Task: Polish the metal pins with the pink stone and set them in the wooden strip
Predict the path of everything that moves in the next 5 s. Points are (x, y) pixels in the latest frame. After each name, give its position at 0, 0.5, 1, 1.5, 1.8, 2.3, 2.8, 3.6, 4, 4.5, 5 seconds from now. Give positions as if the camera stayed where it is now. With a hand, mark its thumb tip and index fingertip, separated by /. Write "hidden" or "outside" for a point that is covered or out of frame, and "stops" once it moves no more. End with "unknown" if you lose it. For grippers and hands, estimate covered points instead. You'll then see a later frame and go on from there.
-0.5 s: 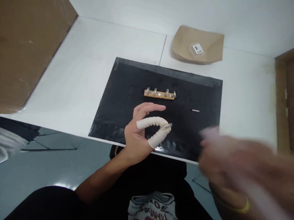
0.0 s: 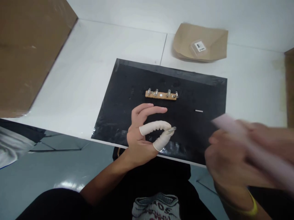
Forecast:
pink polishing stone stick: hidden (255, 163) (212, 136) (220, 138) (222, 138) (225, 139) (215, 137) (215, 136) (213, 136) (213, 136) (218, 133)
small metal pin: (172, 129) (170, 128) (165, 122) (175, 122) (179, 122) (178, 123) stops
left hand: (170, 127)/(169, 129) (170, 129)/(169, 130) (175, 125)/(166, 130) (181, 126)/(174, 129) (182, 127)/(180, 128) (182, 128)/(181, 127) (180, 128)/(180, 126) stops

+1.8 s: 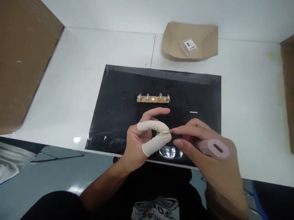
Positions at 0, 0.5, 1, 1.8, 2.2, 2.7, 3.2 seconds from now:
pink polishing stone stick: (213, 148) (215, 149) (206, 146) (206, 144) (205, 144) (205, 143) (210, 140)
right hand: (170, 137)/(170, 133) (170, 136)/(170, 136) (168, 138)/(168, 137) (166, 140)/(168, 136) (169, 138)/(169, 137) (174, 135)/(173, 139) (180, 132)/(179, 137)

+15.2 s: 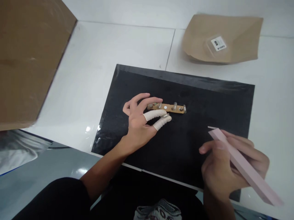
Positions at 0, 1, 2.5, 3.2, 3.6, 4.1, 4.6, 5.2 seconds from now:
pink polishing stone stick: (245, 166) (230, 161) (215, 161) (212, 161) (211, 161) stops
small metal pin: (167, 115) (169, 106) hidden hidden hidden hidden hidden hidden
left hand: (167, 114)/(165, 114) (168, 106)/(166, 106) (179, 116)/(177, 104) (177, 112)/(175, 106) (172, 110)/(174, 107) (180, 114)/(173, 107) (178, 112)/(175, 106) (176, 112)/(175, 104)
right hand: (211, 139)/(225, 138) (200, 141)/(209, 139) (188, 144)/(193, 141) (185, 145)/(190, 142) (185, 145)/(190, 143) (185, 145)/(190, 143) (186, 145)/(190, 143) (184, 144)/(188, 142)

